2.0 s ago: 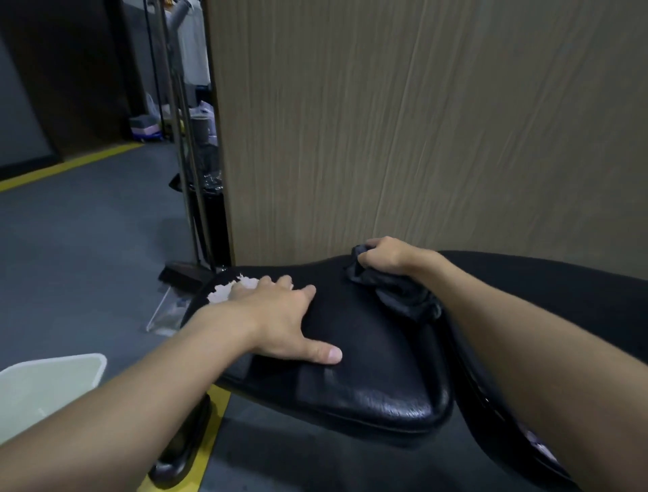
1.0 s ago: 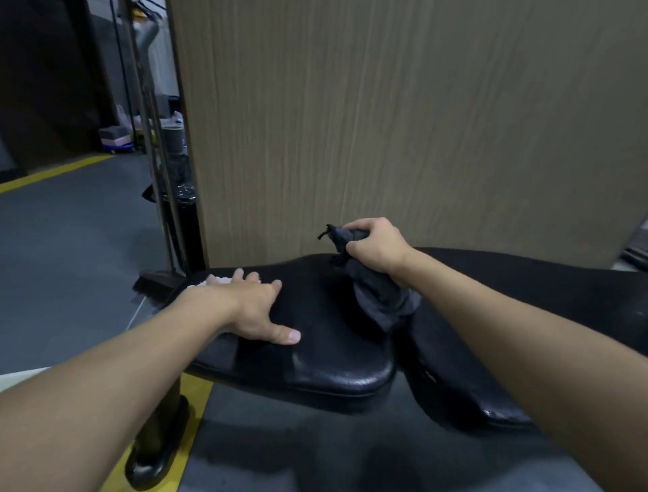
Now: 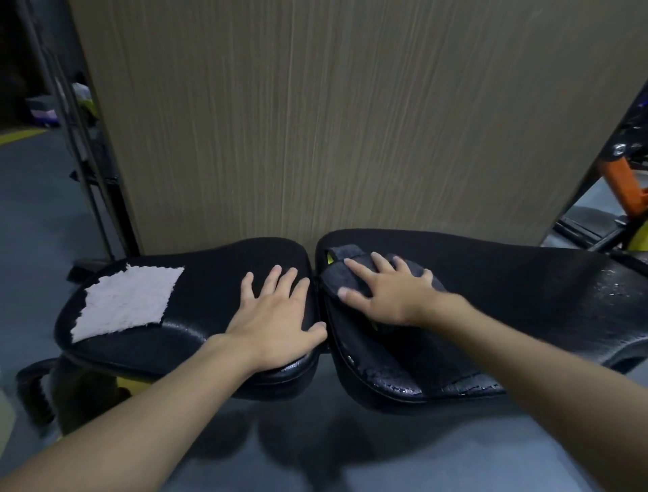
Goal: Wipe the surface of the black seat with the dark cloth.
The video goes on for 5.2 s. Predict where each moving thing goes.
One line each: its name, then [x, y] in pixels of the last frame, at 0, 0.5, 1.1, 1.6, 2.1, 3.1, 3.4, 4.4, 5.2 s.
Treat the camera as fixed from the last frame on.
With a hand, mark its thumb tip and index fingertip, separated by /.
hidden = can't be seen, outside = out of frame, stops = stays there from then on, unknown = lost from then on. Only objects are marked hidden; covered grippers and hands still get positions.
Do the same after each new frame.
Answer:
dark grey cloth: [373, 282] [350, 235] [392, 359] [373, 267] [373, 254] [397, 251] [391, 233] [434, 282] [439, 266]
left hand: [327, 321]/[305, 271] [343, 333]/[310, 272] [308, 292]/[325, 276] [348, 325]/[323, 270] [352, 342]/[323, 274] [370, 330]/[354, 275] [379, 333]/[361, 281] [394, 295]/[385, 263] [434, 337]/[387, 281]
right hand: [342, 288]/[350, 254] [333, 238]/[333, 222] [374, 389]/[353, 338] [363, 279]/[355, 249] [365, 262]/[358, 240] [390, 259]/[389, 236] [388, 239]/[385, 223] [427, 288]/[408, 259] [430, 274]/[414, 250]

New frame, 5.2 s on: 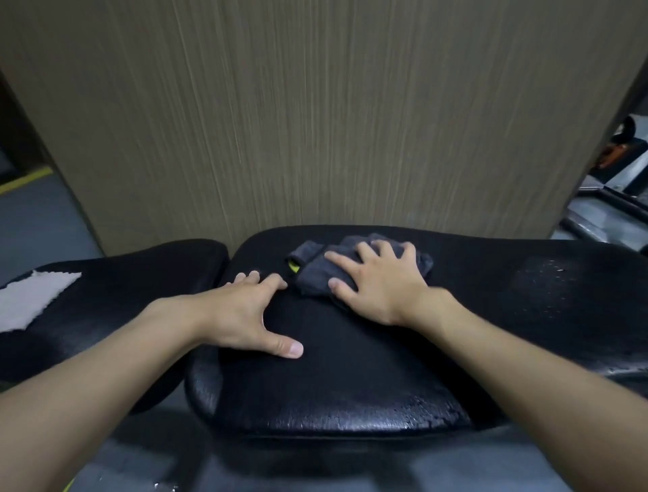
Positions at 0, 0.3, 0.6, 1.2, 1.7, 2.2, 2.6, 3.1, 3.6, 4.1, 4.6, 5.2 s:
dark grey cloth: [352, 267] [384, 351] [376, 386] [372, 359] [376, 329] [382, 233] [400, 312] [411, 361] [402, 242] [425, 314] [438, 333] [440, 243]
left hand: [303, 354]/[287, 285] [305, 357]/[278, 286] [300, 360]/[275, 291] [301, 349]/[274, 288] [291, 316]/[308, 279] [329, 367]/[319, 287] [331, 369]/[319, 287] [332, 319]/[347, 283] [368, 373]/[355, 289] [364, 361]/[356, 287] [355, 312]/[368, 288] [407, 357]/[394, 281]
right hand: [331, 277]/[329, 249] [337, 362]/[359, 305] [382, 436]/[344, 344] [333, 377]/[342, 324] [331, 344]/[343, 290] [341, 226]/[359, 221] [351, 317]/[371, 281] [390, 354]/[390, 307] [388, 228]/[394, 230] [412, 299]/[408, 280] [420, 317]/[419, 293] [427, 228]/[432, 236]

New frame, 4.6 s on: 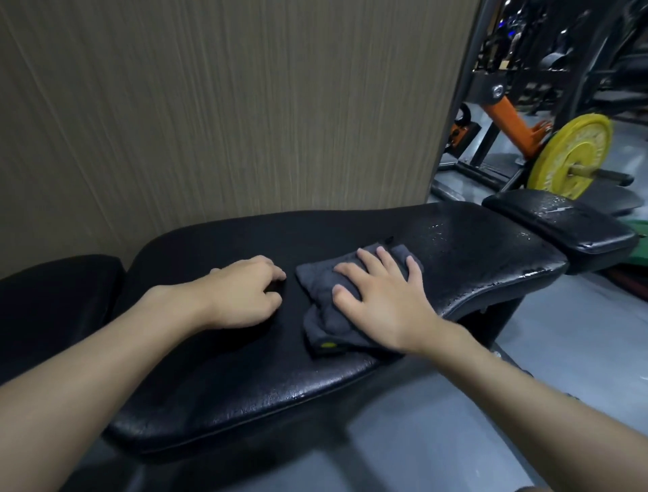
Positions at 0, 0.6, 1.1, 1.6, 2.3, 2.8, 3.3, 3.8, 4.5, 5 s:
dark grey cloth: [354, 296] [345, 220] [396, 305] [380, 240] [414, 265] [432, 275] [394, 215] [455, 276] [411, 217] [475, 260]
left hand: [279, 296]/[287, 271] [331, 324]/[310, 261] [335, 323]/[308, 261] [364, 302]/[337, 264] [372, 298]/[356, 259] [365, 266]/[369, 244] [413, 286]/[372, 251] [391, 271]/[372, 252] [432, 278]/[386, 239] [429, 269]/[396, 238]
right hand: [336, 285]/[333, 265] [332, 207]/[337, 215] [390, 296]/[379, 269] [371, 228]/[369, 224] [402, 254]/[390, 242] [425, 272]/[401, 255] [382, 204]/[380, 208] [450, 271]/[424, 244] [401, 202]/[402, 212] [476, 252]/[447, 233]

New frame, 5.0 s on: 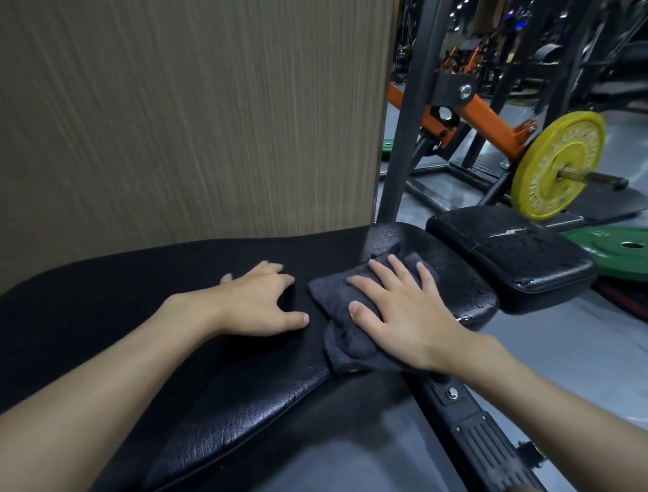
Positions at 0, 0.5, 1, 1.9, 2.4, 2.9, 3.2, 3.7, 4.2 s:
dark grey cloth: [367, 309] [355, 235] [408, 305] [404, 258] [436, 292] [400, 245] [398, 238] [313, 241] [101, 276]
left hand: [313, 320]/[294, 276] [344, 332]/[316, 271] [345, 331]/[316, 270] [360, 325]/[338, 263] [360, 322]/[340, 264] [333, 301]/[314, 258] [294, 301]/[278, 263] [172, 311]/[176, 279] outside
right hand: [355, 305]/[347, 271] [340, 220]/[347, 225] [398, 295]/[385, 271] [397, 241]/[392, 235] [423, 272]/[417, 259] [369, 258]/[387, 230] [370, 239]/[394, 220] [296, 246]/[313, 225] [69, 295]/[89, 260]

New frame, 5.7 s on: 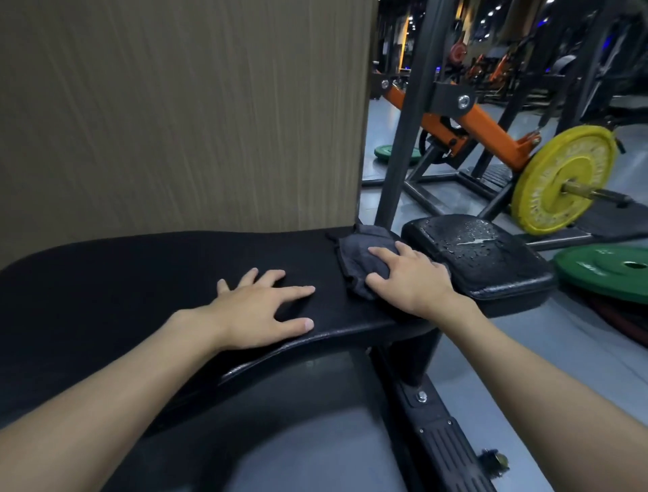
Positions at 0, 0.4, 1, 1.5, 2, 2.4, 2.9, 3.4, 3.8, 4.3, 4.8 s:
dark grey cloth: [380, 262] [377, 287] [142, 350] outside outside outside [206, 354] [375, 300] [407, 278] [373, 232] [346, 234]
left hand: [313, 321]/[315, 285] [265, 314]/[280, 287] [54, 347]/[90, 326] outside outside [7, 323]/[51, 341] [195, 293]/[233, 274] [298, 303]/[318, 250] [310, 296]/[323, 241] [311, 279]/[316, 234] [285, 260]/[277, 228]
right hand: [370, 274]/[370, 246] [365, 305]/[367, 271] [102, 378]/[150, 320] outside outside outside/[16, 396] [189, 369]/[222, 335] [355, 305]/[390, 292] [387, 284]/[423, 273] [357, 233]/[381, 217] [322, 218]/[339, 233]

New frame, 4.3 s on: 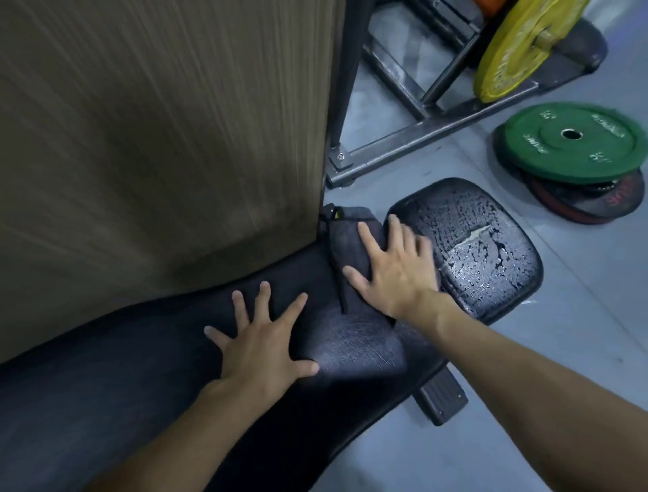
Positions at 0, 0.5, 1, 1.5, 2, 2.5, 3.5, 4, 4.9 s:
dark grey cloth: [364, 254] [328, 253] [206, 297] [100, 336] outside outside outside outside [504, 302]
left hand: [318, 361]/[301, 285] [277, 340]/[243, 280] [184, 365]/[135, 320] outside outside outside outside outside [410, 330]/[396, 293]
right hand: [348, 264]/[367, 221] [295, 244]/[314, 239] [155, 310]/[186, 285] [48, 349]/[86, 307] outside outside outside outside [471, 323]/[446, 292]

